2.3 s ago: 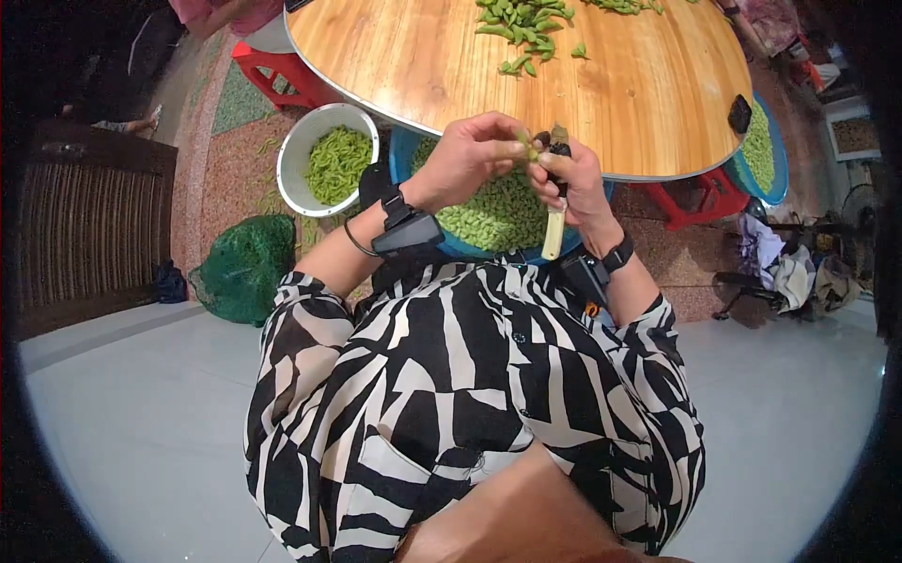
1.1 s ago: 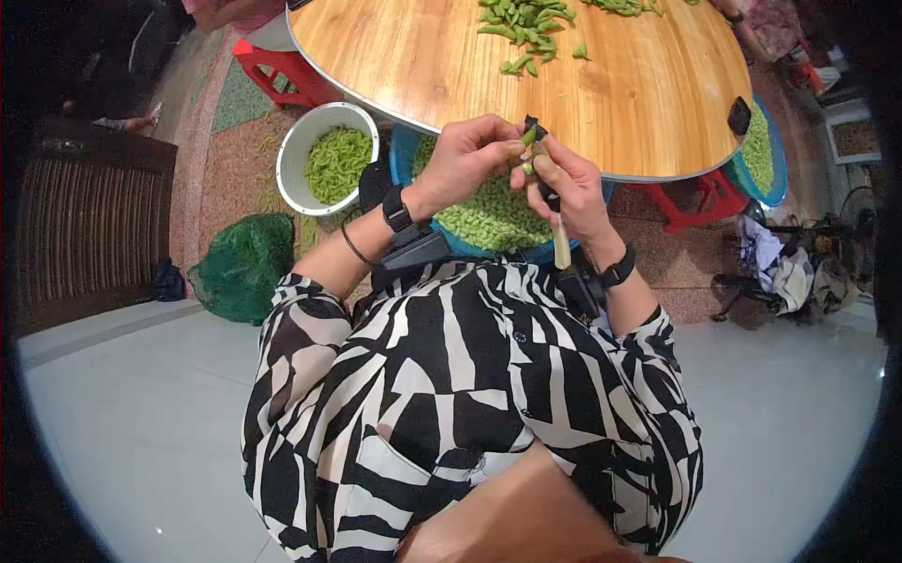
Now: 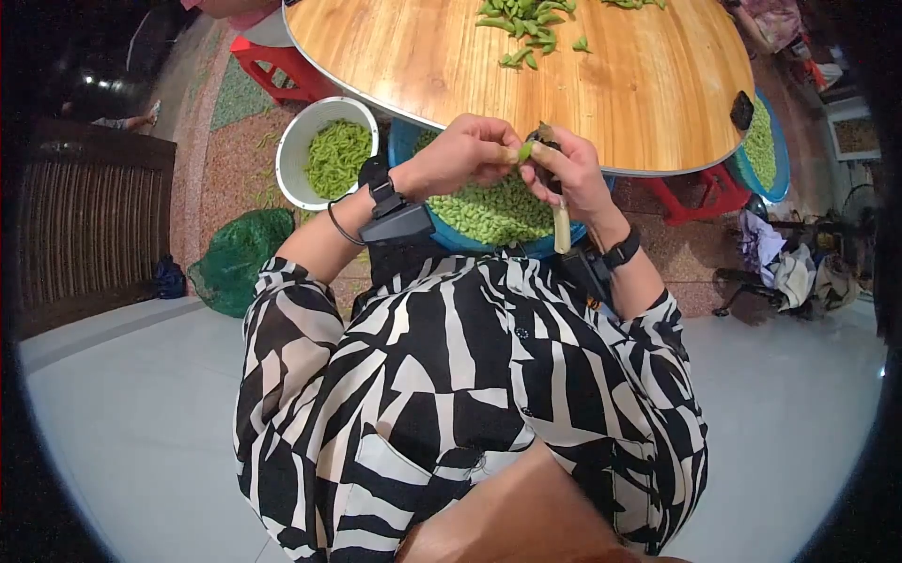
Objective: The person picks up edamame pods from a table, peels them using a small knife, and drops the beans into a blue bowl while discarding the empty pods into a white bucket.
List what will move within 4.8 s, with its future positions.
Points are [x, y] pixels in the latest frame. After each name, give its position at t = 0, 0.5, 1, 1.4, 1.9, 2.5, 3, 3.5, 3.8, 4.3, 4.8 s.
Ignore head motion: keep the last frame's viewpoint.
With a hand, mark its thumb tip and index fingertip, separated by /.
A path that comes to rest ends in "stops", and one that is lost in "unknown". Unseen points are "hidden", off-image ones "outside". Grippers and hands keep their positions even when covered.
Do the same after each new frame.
small knife with cream handle: [557, 197] [549, 201] [568, 194] [575, 193] [566, 172] [566, 187] [572, 193] [567, 186] [573, 136] [566, 146] [570, 153]
green edamame pod: [520, 55] [520, 55] [520, 55] [527, 52] [546, 88] [554, 101] [549, 109] [554, 97] [550, 120] [534, 146] [533, 160]
green edamame pod: [531, 61] [531, 61] [531, 61] [531, 61] [539, 82] stops
left hand: [516, 154]/[516, 159] [511, 155]/[507, 153] [387, 112]/[387, 102] [523, 47]/[515, 45] [539, 90]/[533, 102] [538, 99]/[535, 109] [540, 119]/[537, 111] [539, 98]/[539, 116] [536, 127]/[536, 130] [521, 150]/[525, 148] [507, 161]/[520, 158]
right hand: [534, 146]/[529, 154] [519, 150]/[521, 151] [537, 171]/[530, 161] [570, 143]/[554, 135] [564, 117]/[549, 100] [570, 124]/[545, 100] [572, 129]/[550, 113] [564, 129]/[552, 117] [551, 127]/[565, 111] [541, 144]/[552, 130] [550, 153]/[554, 142]

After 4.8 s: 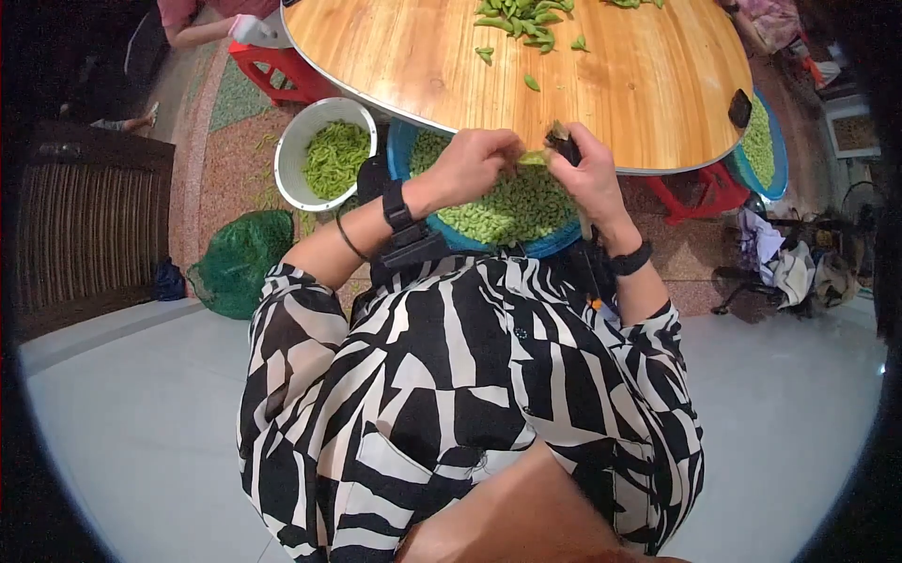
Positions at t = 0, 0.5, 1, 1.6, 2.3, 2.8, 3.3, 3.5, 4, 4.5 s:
small knife with cream handle: [568, 152] [558, 183] [577, 209] [554, 191] [570, 199] [565, 193] [580, 184] [583, 179] [624, 179] [573, 193]
green edamame pod: [531, 82] [531, 82] [538, 77] [538, 114] [541, 126] [543, 124] [517, 134] hidden hidden hidden
green edamame pod: [485, 53] [485, 53] [485, 53] [485, 53] [485, 53] [485, 53] [485, 53] [485, 53] [485, 53] [523, 80]
left hand: [505, 161]/[519, 157] [421, 148]/[415, 145] [527, 80]/[533, 75] [538, 114]/[538, 108] [531, 128]/[536, 131] [533, 118]/[541, 118] [513, 133]/[512, 136] [394, 129]/[389, 128] [473, 47]/[469, 43] [515, 78]/[512, 70]
right hand: [549, 152]/[552, 141] [529, 185]/[524, 168] [558, 168]/[549, 162] [545, 145]/[538, 119] [561, 152]/[539, 120] [551, 154]/[542, 115] [570, 148]/[563, 117] [597, 139]/[586, 116] [639, 139]/[633, 117] [572, 150]/[562, 126]

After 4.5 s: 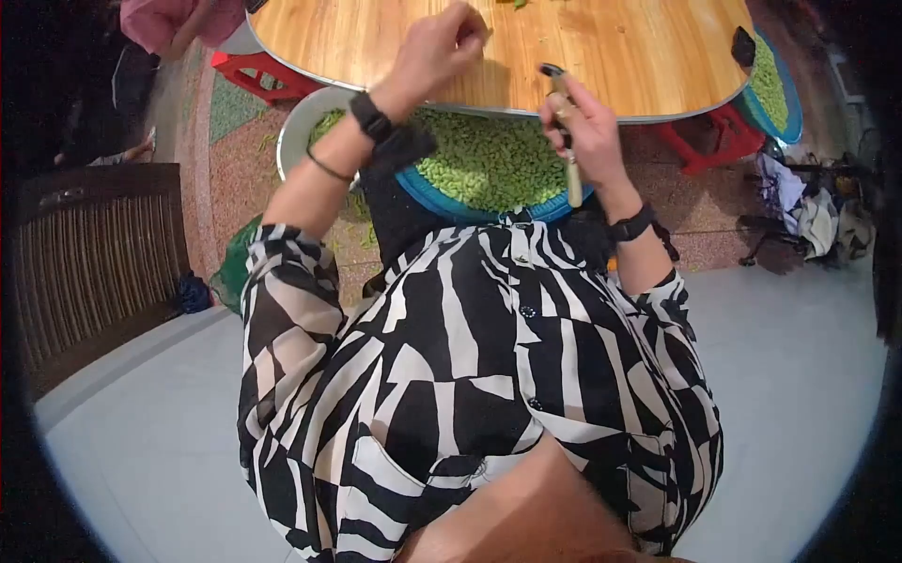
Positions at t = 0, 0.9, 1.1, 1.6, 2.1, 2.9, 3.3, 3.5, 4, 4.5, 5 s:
small knife with cream handle: [568, 148] [544, 155] [554, 158] [553, 146] [541, 147] [542, 165] [544, 165] [545, 163] [542, 151] [541, 154] [512, 138]
green edamame pod: [486, 34] [509, 86] [510, 95] [498, 76] [514, 100] [500, 93] [503, 93] [504, 95] [508, 109] [490, 115] [470, 132]
left hand: [485, 35]/[481, 27] [501, 86]/[508, 85] [501, 90]/[508, 93] [498, 88]/[505, 77] [506, 111]/[506, 90] [492, 99]/[493, 103] [494, 103]/[495, 101] [493, 101]/[497, 102] [502, 113]/[505, 115] [482, 120]/[491, 105] [464, 141]/[470, 128]
right hand: [559, 101]/[545, 77] [525, 111]/[508, 88] [528, 118]/[507, 92] [532, 103]/[518, 88] [517, 106]/[516, 106] [524, 116]/[501, 93] [528, 117]/[501, 93] [527, 117]/[502, 93] [514, 121]/[509, 108] [517, 112]/[513, 109] [483, 131]/[484, 124]

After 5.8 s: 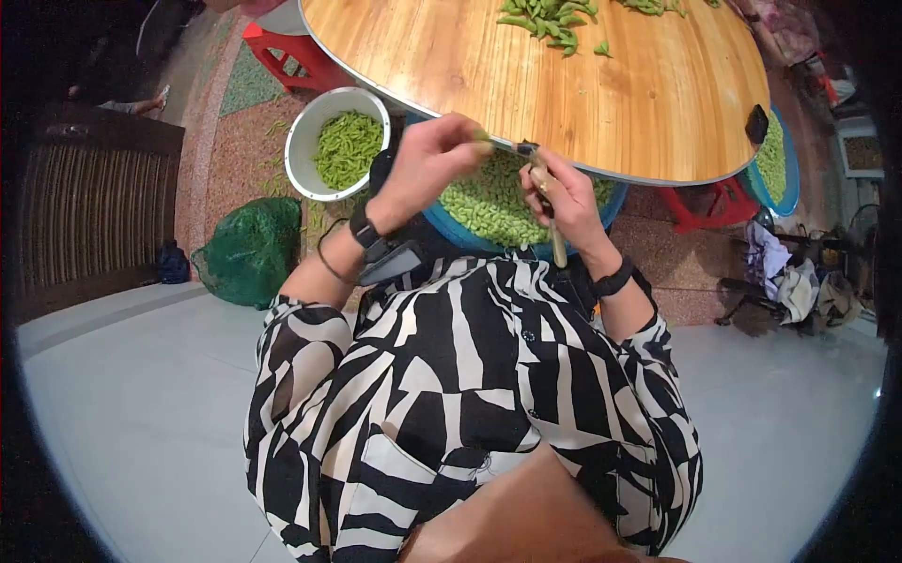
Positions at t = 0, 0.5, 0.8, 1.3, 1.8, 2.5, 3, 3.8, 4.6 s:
small knife with cream handle: [548, 211] [590, 206] [603, 217] [567, 196] [572, 203] [579, 209] [572, 207] [566, 207] [571, 198]
long green edamame pod: [514, 20] [514, 20] [518, 18] [555, 111] [564, 115] [556, 125] [553, 124] [541, 131] [543, 139]
left hand: [481, 145]/[480, 142] [489, 43]/[492, 35] [510, 24]/[514, 17] [534, 112]/[534, 126] [542, 118]/[541, 127] [548, 127]/[550, 125] [538, 121]/[543, 135] [533, 127]/[544, 125] [538, 140]/[538, 146]
right hand: [538, 174]/[522, 166] [592, 163]/[578, 140] [609, 173]/[600, 148] [570, 138]/[547, 116] [578, 143]/[553, 116] [582, 142]/[566, 138] [569, 148]/[554, 139] [562, 151]/[545, 130] [560, 149]/[555, 143]

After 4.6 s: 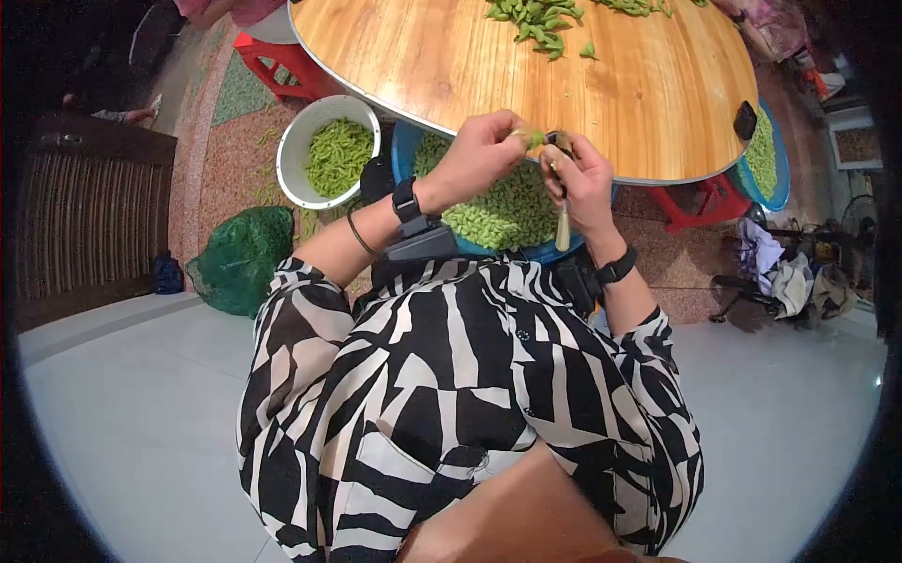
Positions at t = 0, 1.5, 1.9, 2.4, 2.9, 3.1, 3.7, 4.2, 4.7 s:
small knife with cream handle: [562, 197] [577, 201] [568, 203] [630, 176] [576, 197] [570, 204] [551, 211] [545, 207] [553, 198]
long green edamame pod: [533, 139] [531, 157] [533, 167] [524, 162] [543, 169] [541, 174] [520, 175] [520, 156] [500, 139]
left hand: [528, 140]/[528, 147] [529, 166]/[532, 158] [534, 168]/[538, 156] [516, 168]/[520, 154] [533, 173]/[528, 160] [528, 175]/[526, 170] [515, 175]/[510, 184] [506, 167]/[509, 159] [497, 136]/[504, 132]
right hand: [550, 149]/[545, 143] [566, 149]/[552, 151] [554, 155]/[548, 164] [617, 161]/[628, 161] [550, 169]/[557, 170] [550, 171]/[549, 176] [527, 173]/[528, 176] [532, 158]/[532, 163] [544, 148]/[535, 143]

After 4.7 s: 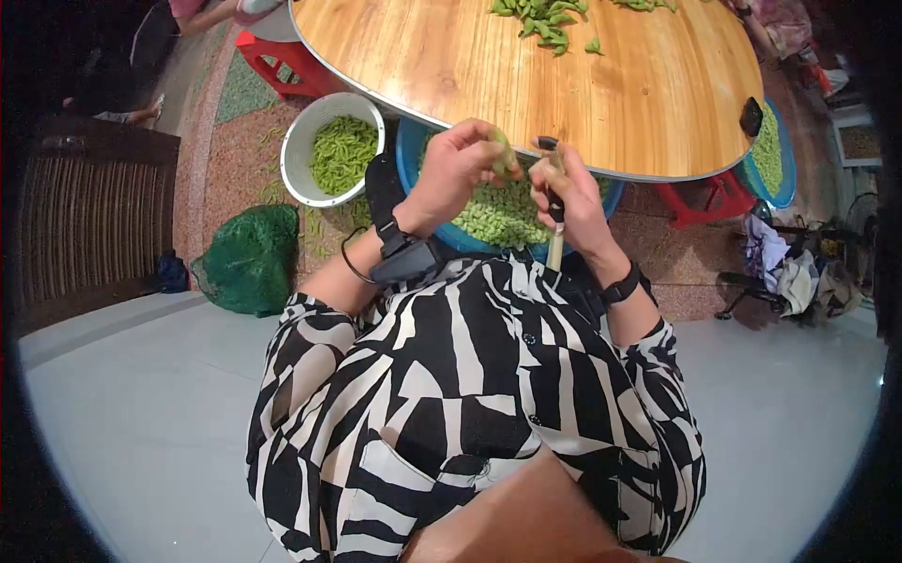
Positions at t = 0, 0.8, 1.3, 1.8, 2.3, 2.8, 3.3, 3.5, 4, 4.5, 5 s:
small knife with cream handle: [557, 214] [545, 226] [545, 229] [544, 236] [542, 185] [555, 182] [562, 239] [561, 241] [581, 185] [575, 203] [575, 210]
long green edamame pod: [503, 152] [520, 150] [524, 159] [519, 156] [517, 157] hidden hidden hidden hidden hidden hidden
green edamame pod: hidden hidden hidden hidden hidden hidden [551, 23] [542, 32] [524, 41] [558, 110] [557, 120]
left hand: [500, 150]/[507, 145] [515, 163]/[514, 156] [512, 157]/[517, 161] [506, 170]/[512, 149] [503, 170]/[508, 157] [348, 146]/[349, 139] [540, 36]/[549, 30] [539, 53]/[542, 38] [520, 37]/[532, 35] [546, 122]/[546, 122] [542, 132]/[544, 136]
right hand: [548, 162]/[539, 156] [537, 175]/[519, 164] [541, 174]/[527, 178] [539, 172]/[528, 177] [518, 169]/[525, 159] [530, 177]/[545, 165] [559, 194]/[547, 193] [560, 195]/[544, 188] [587, 134]/[571, 122] [576, 147]/[558, 135] [577, 152]/[552, 133]

